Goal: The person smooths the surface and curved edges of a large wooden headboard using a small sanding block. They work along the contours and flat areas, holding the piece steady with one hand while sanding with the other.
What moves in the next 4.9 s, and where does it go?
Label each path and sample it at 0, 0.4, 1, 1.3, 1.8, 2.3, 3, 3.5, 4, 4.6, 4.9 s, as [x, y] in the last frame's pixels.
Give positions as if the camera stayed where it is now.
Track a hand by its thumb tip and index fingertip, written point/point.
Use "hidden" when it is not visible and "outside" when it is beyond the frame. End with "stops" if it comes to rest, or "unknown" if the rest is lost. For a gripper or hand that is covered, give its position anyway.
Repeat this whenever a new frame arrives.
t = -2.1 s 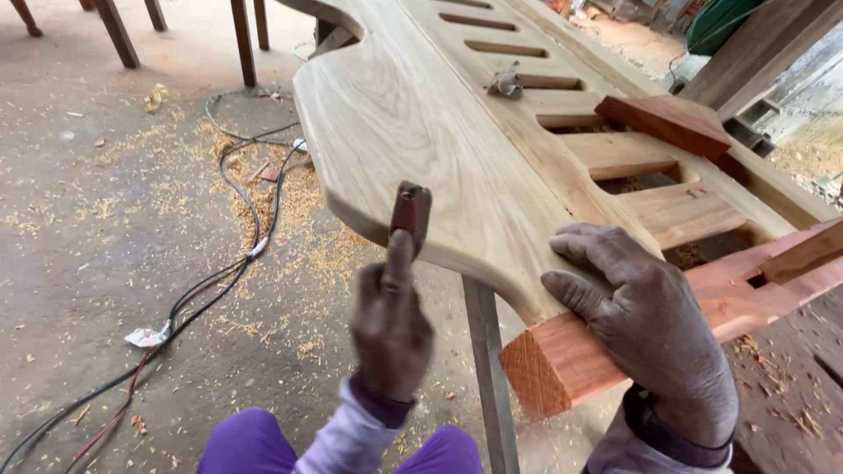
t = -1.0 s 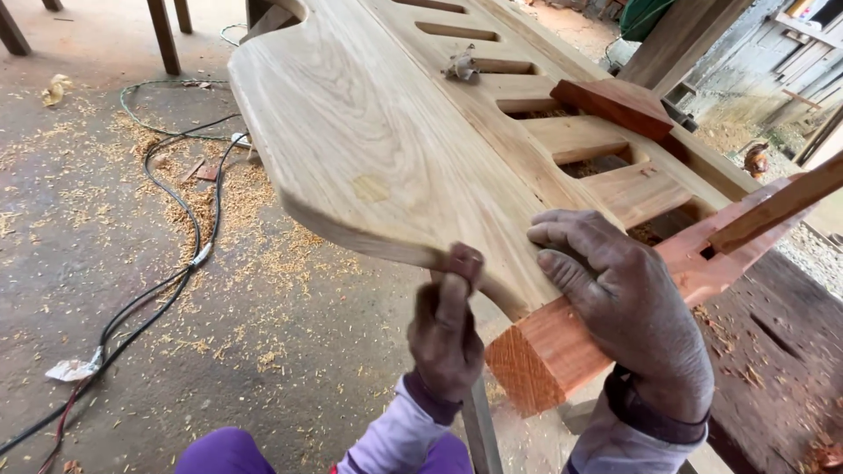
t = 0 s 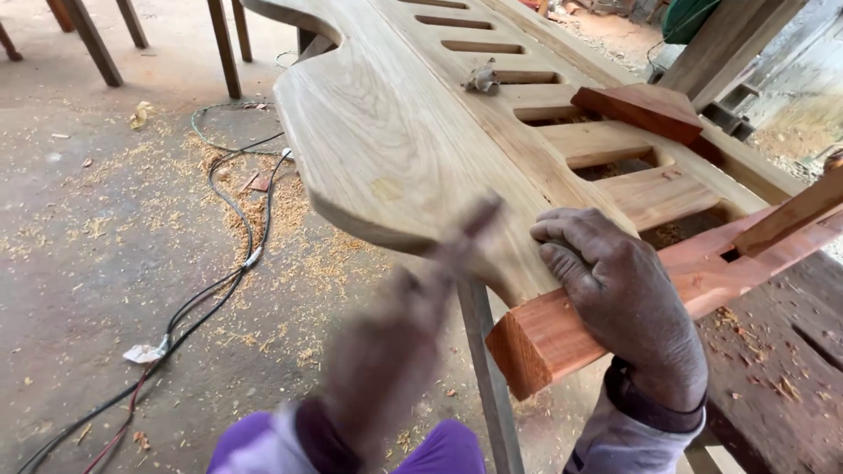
reddish-brown sandpaper-wrapped sanding stick: [477, 221] [411, 158] [500, 247] [473, 225] [496, 228] [422, 178] [415, 264] [353, 272] [391, 309] [433, 305] [406, 264]
left hand: [432, 281]/[453, 214] [389, 260]/[430, 180] [448, 345]/[472, 264] [421, 343]/[445, 227] [438, 332]/[472, 244] [381, 277]/[399, 187] [384, 363]/[388, 277] [313, 382]/[333, 280] [322, 370]/[346, 314] [355, 413]/[391, 321] [410, 406]/[436, 317]
right hand: [543, 250]/[542, 230] [541, 249]/[536, 231] [532, 247]/[530, 222] [516, 260]/[529, 230] [529, 280]/[552, 232] [522, 280]/[545, 235] [542, 337]/[567, 270] [495, 364]/[548, 291] [490, 358]/[550, 285] [507, 374]/[563, 294] [501, 366]/[573, 285]

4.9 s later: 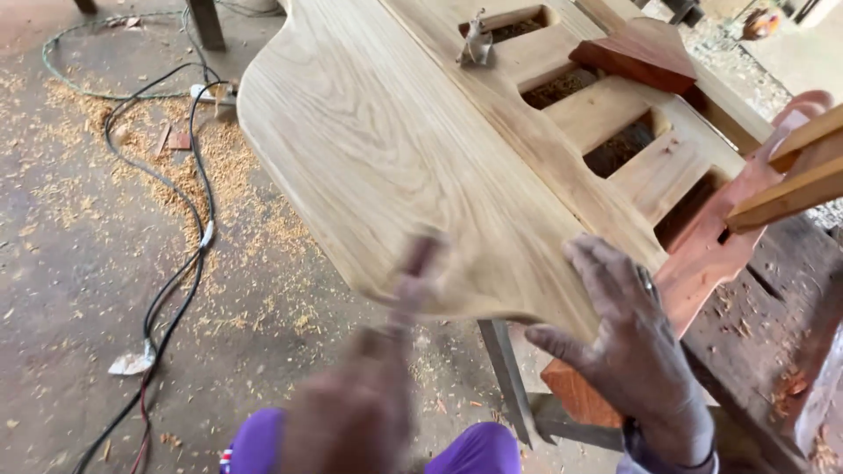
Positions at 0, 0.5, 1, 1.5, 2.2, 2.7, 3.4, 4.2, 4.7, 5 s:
reddish-brown sandpaper-wrapped sanding stick: [420, 259] [501, 242] [488, 226] [501, 226] [503, 241] [409, 265] [426, 227] [348, 147] [344, 163] [298, 110]
left hand: [460, 381]/[463, 304] [468, 317]/[489, 251] [509, 315]/[482, 249] [501, 297]/[496, 240] [511, 327]/[499, 264] [456, 335]/[432, 310] [489, 286]/[422, 251] [374, 223]/[341, 167] [345, 217]/[324, 153] [306, 181]/[291, 125]
right hand: [528, 330]/[573, 242] [550, 263]/[581, 185] [556, 267]/[597, 181] [555, 265]/[595, 183] [573, 266]/[593, 197] [586, 256]/[598, 198] [589, 254]/[597, 200] [597, 256]/[610, 199] [588, 248]/[603, 190] [585, 237]/[602, 182]

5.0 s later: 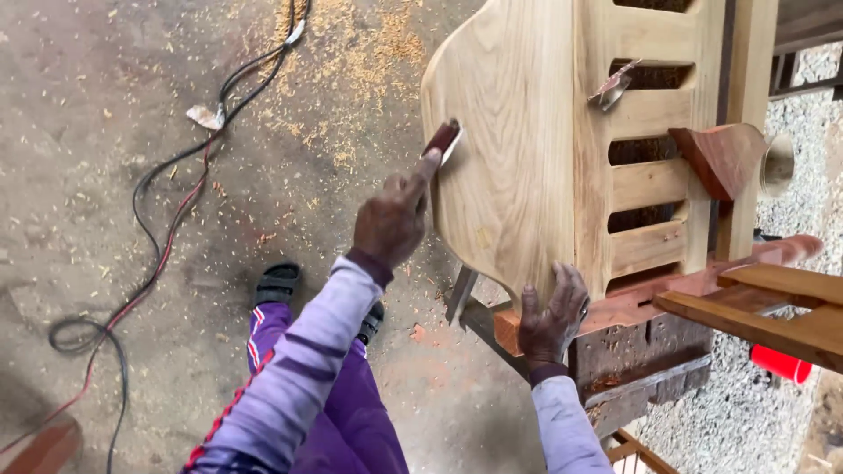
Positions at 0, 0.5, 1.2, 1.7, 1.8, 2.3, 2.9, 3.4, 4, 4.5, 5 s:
reddish-brown sandpaper-wrapped sanding stick: [443, 141] [455, 102] [453, 161] [464, 202] [465, 197] [429, 181] [425, 172] [432, 186] [429, 227] [429, 226] [420, 193]
left hand: [423, 180]/[434, 147] [425, 139]/[443, 104] [419, 187]/[444, 154] [468, 250]/[461, 208] [463, 236]/[454, 200] [445, 215]/[415, 173] [434, 203]/[411, 161] [455, 229]/[415, 184] [452, 275]/[413, 221] [452, 273]/[426, 238] [442, 221]/[412, 182]
right hand: [528, 285]/[558, 264] [529, 291]/[557, 271] [533, 288]/[563, 269] [533, 271]/[566, 246] [528, 246]/[563, 217] [501, 192]/[530, 148] [501, 201]/[533, 154] [503, 199]/[534, 154] [497, 196]/[524, 150] stops

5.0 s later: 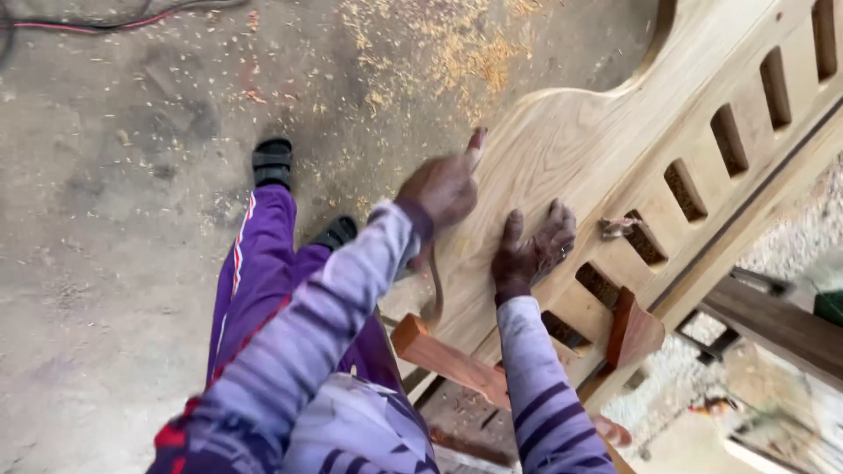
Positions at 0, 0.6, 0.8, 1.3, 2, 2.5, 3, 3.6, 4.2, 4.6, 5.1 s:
reddish-brown sandpaper-wrapped sanding stick: [476, 144] [470, 162] [479, 143] [465, 161] [452, 176] [437, 187] [435, 208] [456, 188] [485, 159] [529, 109] [517, 145]
left hand: [471, 180]/[475, 131] [461, 205]/[465, 167] [473, 186]/[474, 148] [447, 200]/[456, 168] [442, 236]/[443, 182] [442, 241]/[430, 195] [440, 259]/[430, 212] [452, 233]/[446, 194] [474, 193]/[476, 160] [506, 153]/[511, 117] [496, 173]/[504, 140]

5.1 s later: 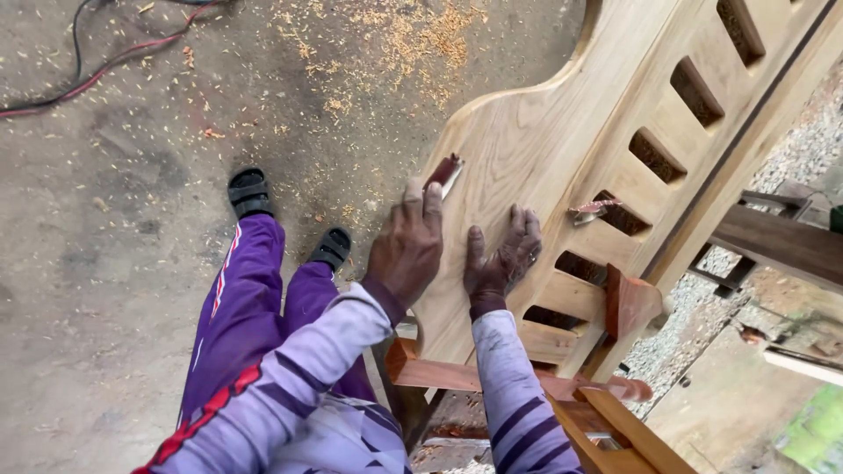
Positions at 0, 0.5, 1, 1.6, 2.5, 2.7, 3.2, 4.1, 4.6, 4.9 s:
reddish-brown sandpaper-wrapped sanding stick: [444, 175] [480, 89] [445, 112] [394, 276] [395, 364] [398, 371] [393, 323] [381, 324] [374, 325] [392, 356]
left hand: [430, 207]/[430, 173] [465, 139]/[463, 103] [433, 153]/[442, 94] [419, 316]/[395, 282] [399, 297]/[409, 301] [415, 305]/[419, 312] [416, 311]/[409, 305] [411, 310]/[408, 313] [417, 333]/[416, 326] [422, 320]/[426, 316]
right hand: [470, 227]/[518, 205] [472, 226]/[519, 206] [469, 223]/[515, 202] [468, 215]/[509, 196] [472, 212]/[515, 193] [475, 211]/[517, 192] [471, 209]/[513, 191] [476, 205]/[517, 186] stops

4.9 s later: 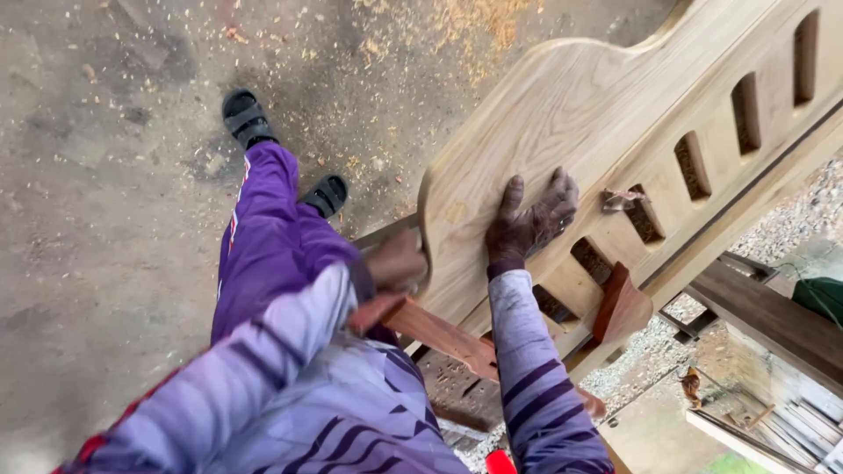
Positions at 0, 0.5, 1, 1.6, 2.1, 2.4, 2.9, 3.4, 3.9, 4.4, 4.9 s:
reddish-brown sandpaper-wrapped sanding stick: [375, 309] [426, 323] [429, 162] [461, 143] [487, 115] [518, 82] [525, 85] [538, 85] [580, 74] [612, 67] [632, 79]
left hand: [417, 282]/[421, 280] [426, 254]/[422, 250] [424, 208]/[427, 162] [449, 172]/[469, 144] [470, 148]/[484, 119] [503, 109]/[519, 77] [505, 108]/[522, 80] [520, 112]/[543, 93] [549, 93]/[573, 73] [573, 91]/[585, 84] [597, 84]/[628, 78]
right hand: [518, 174]/[565, 168] [514, 176]/[559, 171] [518, 177]/[564, 175] [525, 161]/[575, 176] [527, 161]/[575, 176] [528, 158]/[577, 173] [530, 163]/[579, 180] [535, 160]/[583, 178] [536, 161]/[582, 179] [540, 154]/[589, 175] [542, 147]/[590, 171]

